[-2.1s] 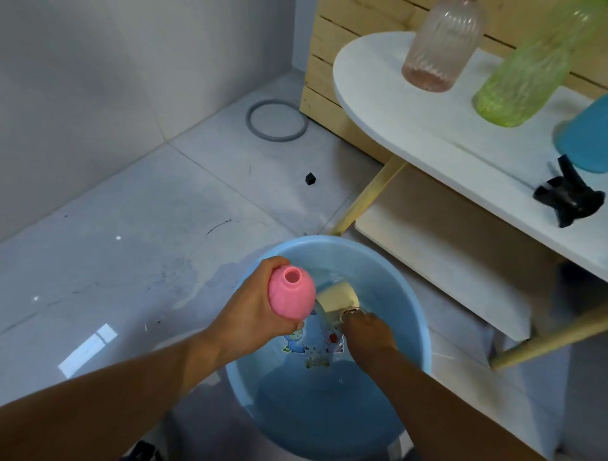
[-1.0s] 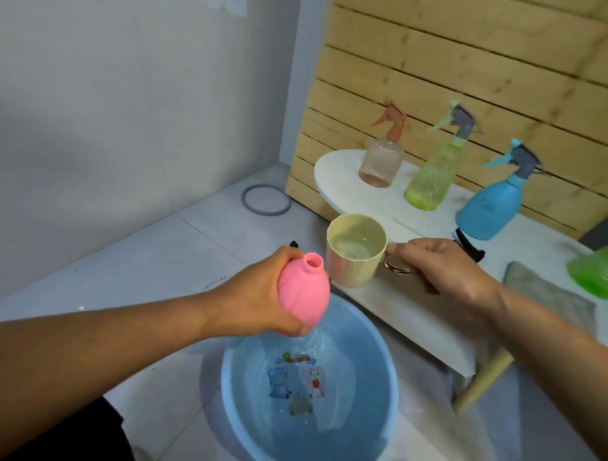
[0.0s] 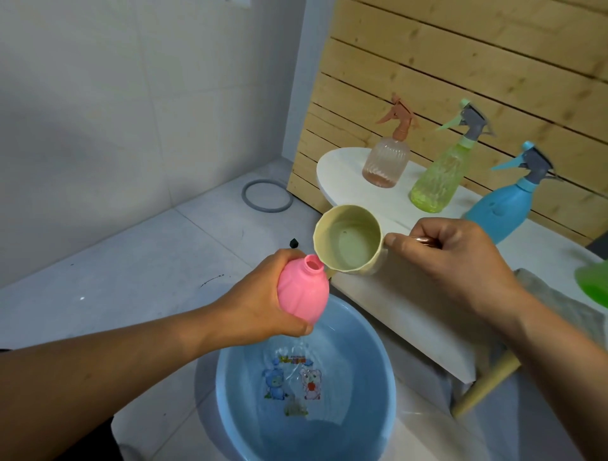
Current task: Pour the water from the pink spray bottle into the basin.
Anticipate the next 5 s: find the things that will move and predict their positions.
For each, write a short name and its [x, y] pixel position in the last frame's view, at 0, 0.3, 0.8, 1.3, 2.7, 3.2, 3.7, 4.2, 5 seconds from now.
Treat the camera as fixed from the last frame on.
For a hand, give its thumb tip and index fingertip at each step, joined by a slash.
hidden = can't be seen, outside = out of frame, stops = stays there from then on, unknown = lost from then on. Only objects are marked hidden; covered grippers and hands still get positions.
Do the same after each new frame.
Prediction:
cream cup with ring handle: [350, 240] [355, 240] [356, 241] [354, 240] [355, 237] [356, 235] [356, 231] [355, 225] [342, 213]
left hand: [315, 332]/[309, 258] [319, 331]/[316, 258] [323, 336]/[320, 263] [323, 338]/[320, 261] [324, 339]/[320, 264] [325, 340]/[320, 265] [324, 339]/[319, 264] [323, 339]/[318, 263] [322, 329]/[313, 256]
right hand: [389, 234]/[423, 261] [393, 236]/[426, 262] [395, 238]/[419, 256] [392, 235]/[424, 260] [391, 234]/[419, 259] [390, 237]/[418, 258] [392, 234]/[419, 256] [390, 232]/[420, 256] [376, 216]/[395, 247]

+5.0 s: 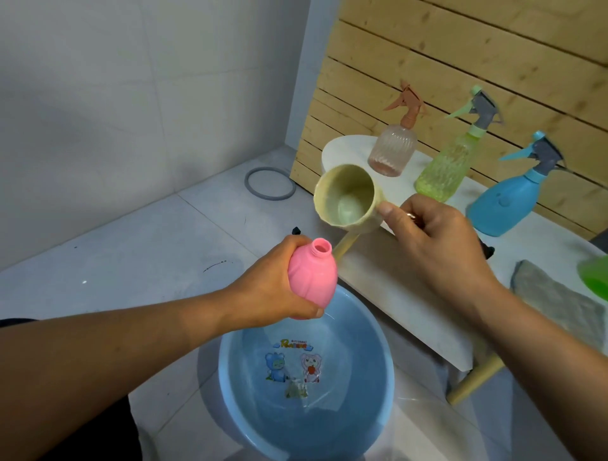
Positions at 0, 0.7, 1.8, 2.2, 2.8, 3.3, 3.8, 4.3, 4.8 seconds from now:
pink spray bottle body: [313, 274] [308, 268] [299, 266] [298, 282] [307, 278] [311, 283] stops
cream cup with ring handle: [349, 199] [327, 317] [325, 288] [358, 243] [354, 226] stops
left hand: [325, 314]/[318, 242] [319, 305]/[311, 238] [311, 305]/[304, 238] [309, 322]/[304, 252] [317, 318]/[311, 248] [321, 320]/[315, 250] stops
right hand: [384, 202]/[401, 234] [341, 314]/[345, 330] [345, 291]/[354, 311] [387, 242]/[416, 266] [396, 225]/[426, 255] [391, 230]/[425, 257] [387, 231]/[424, 258] [387, 232]/[420, 257] [385, 233]/[419, 256]

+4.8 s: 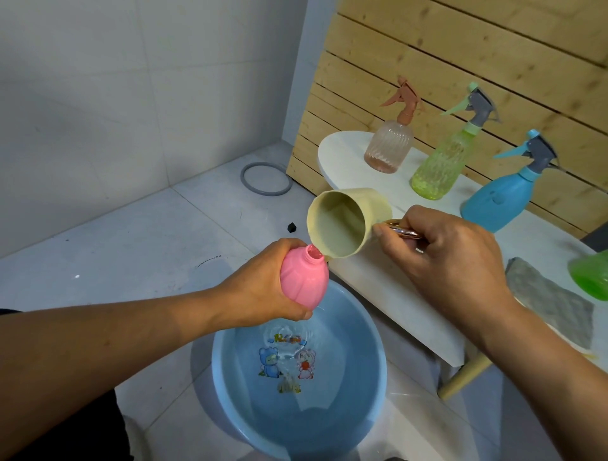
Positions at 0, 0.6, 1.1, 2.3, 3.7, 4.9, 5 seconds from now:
cream cup with ring handle: [347, 222] [347, 220] [343, 221] [349, 221] [347, 244] [346, 265] [359, 235]
right hand: [379, 227]/[413, 251] [380, 224]/[412, 250] [381, 221]/[407, 255] [386, 228]/[415, 254] [380, 243]/[392, 270] [371, 260]/[375, 283] [394, 238]/[388, 258]

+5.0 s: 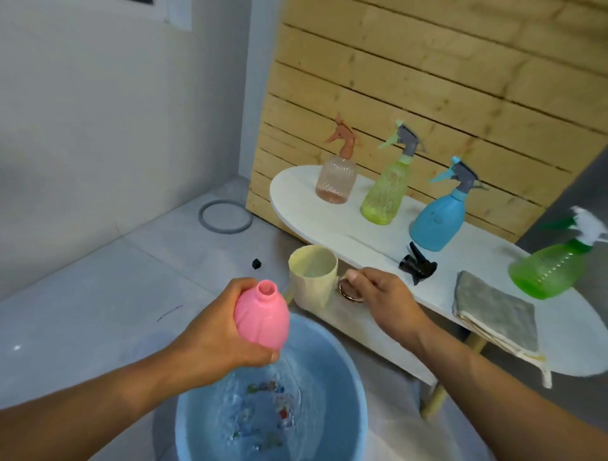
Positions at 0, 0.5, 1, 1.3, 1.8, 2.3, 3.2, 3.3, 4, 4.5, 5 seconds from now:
pink spray bottle body: [262, 317] [269, 298] [279, 288] [285, 285] [293, 286] [289, 290] [292, 302] [291, 305] [288, 313] [291, 309] [293, 312]
cream cup with ring handle: [313, 276] [327, 190] [314, 195] stops
black spray head with tube: [417, 265] [417, 265] [417, 265] [417, 265] [417, 265] [414, 262] [403, 163] [395, 158] [315, 211] [287, 265] [298, 273]
left hand: [279, 358]/[267, 289] [287, 338]/[274, 270] [299, 327]/[283, 260] [303, 324]/[285, 257] [312, 326]/[294, 257] [308, 332]/[291, 261] [310, 344]/[296, 270] [308, 346]/[294, 272] [304, 355]/[293, 280] [308, 349]/[293, 272] [310, 350]/[295, 274]
right hand: [349, 271]/[347, 290] [356, 200]/[350, 212] [344, 200]/[343, 204] [389, 213]/[389, 217] [421, 247]/[437, 270] [414, 271]/[418, 272] [418, 146]/[426, 129] [413, 140]/[425, 117] [334, 205]/[340, 166] [305, 264]/[300, 237] [308, 288]/[297, 255]

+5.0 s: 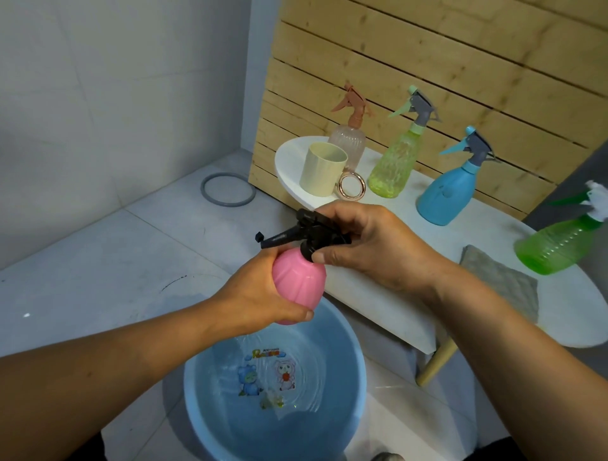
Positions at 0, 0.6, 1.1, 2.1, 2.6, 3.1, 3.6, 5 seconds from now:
pink spray bottle body: [299, 280] [299, 271] [299, 265] [299, 262] [308, 215] [323, 200] [340, 192] [525, 181]
black spray head with tube: [313, 231] [304, 211] [318, 202] [329, 195] [348, 111] [367, 90] [370, 62] [585, 94]
left hand: [316, 317]/[302, 244] [319, 305]/[300, 236] [320, 298]/[300, 230] [318, 293]/[302, 222] [326, 248]/[314, 172] [352, 232]/[338, 156] [370, 222]/[355, 147] [538, 199]/[519, 154]
right hand: [316, 256]/[305, 223] [305, 255]/[305, 217] [298, 246]/[299, 212] [319, 228]/[338, 171] [380, 122]/[355, 117] [362, 123]/[344, 121] [375, 112]/[375, 133] [580, 109]/[582, 105]

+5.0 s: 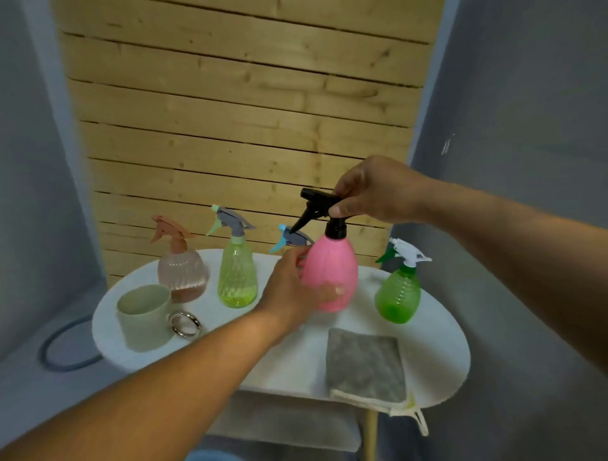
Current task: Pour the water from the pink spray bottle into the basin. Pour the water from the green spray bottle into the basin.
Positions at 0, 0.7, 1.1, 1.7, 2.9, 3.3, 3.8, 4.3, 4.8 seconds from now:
pink spray bottle body: [331, 272] [352, 292] [356, 294] [352, 304] stops
black spray head with tube: [321, 206] [349, 243] [354, 247] [356, 253] stops
green ribbed spray bottle body: [398, 296] [398, 296] [398, 296] [399, 295] [164, 324] outside outside outside outside
white spray head with green trigger: [407, 253] [407, 253] [407, 253] [400, 249] [187, 208] [115, 420] [165, 430] outside outside
left hand: [343, 290]/[317, 249] [353, 301]/[335, 278] [357, 302]/[340, 280] [332, 292]/[318, 269] [201, 372]/[152, 284] outside outside outside outside
right hand: [330, 213]/[331, 207] [353, 244]/[356, 241] [358, 249]/[360, 244] [400, 267]/[404, 258] [169, 251]/[211, 243] outside/[148, 419] [141, 452]/[165, 444] outside outside/[181, 453]

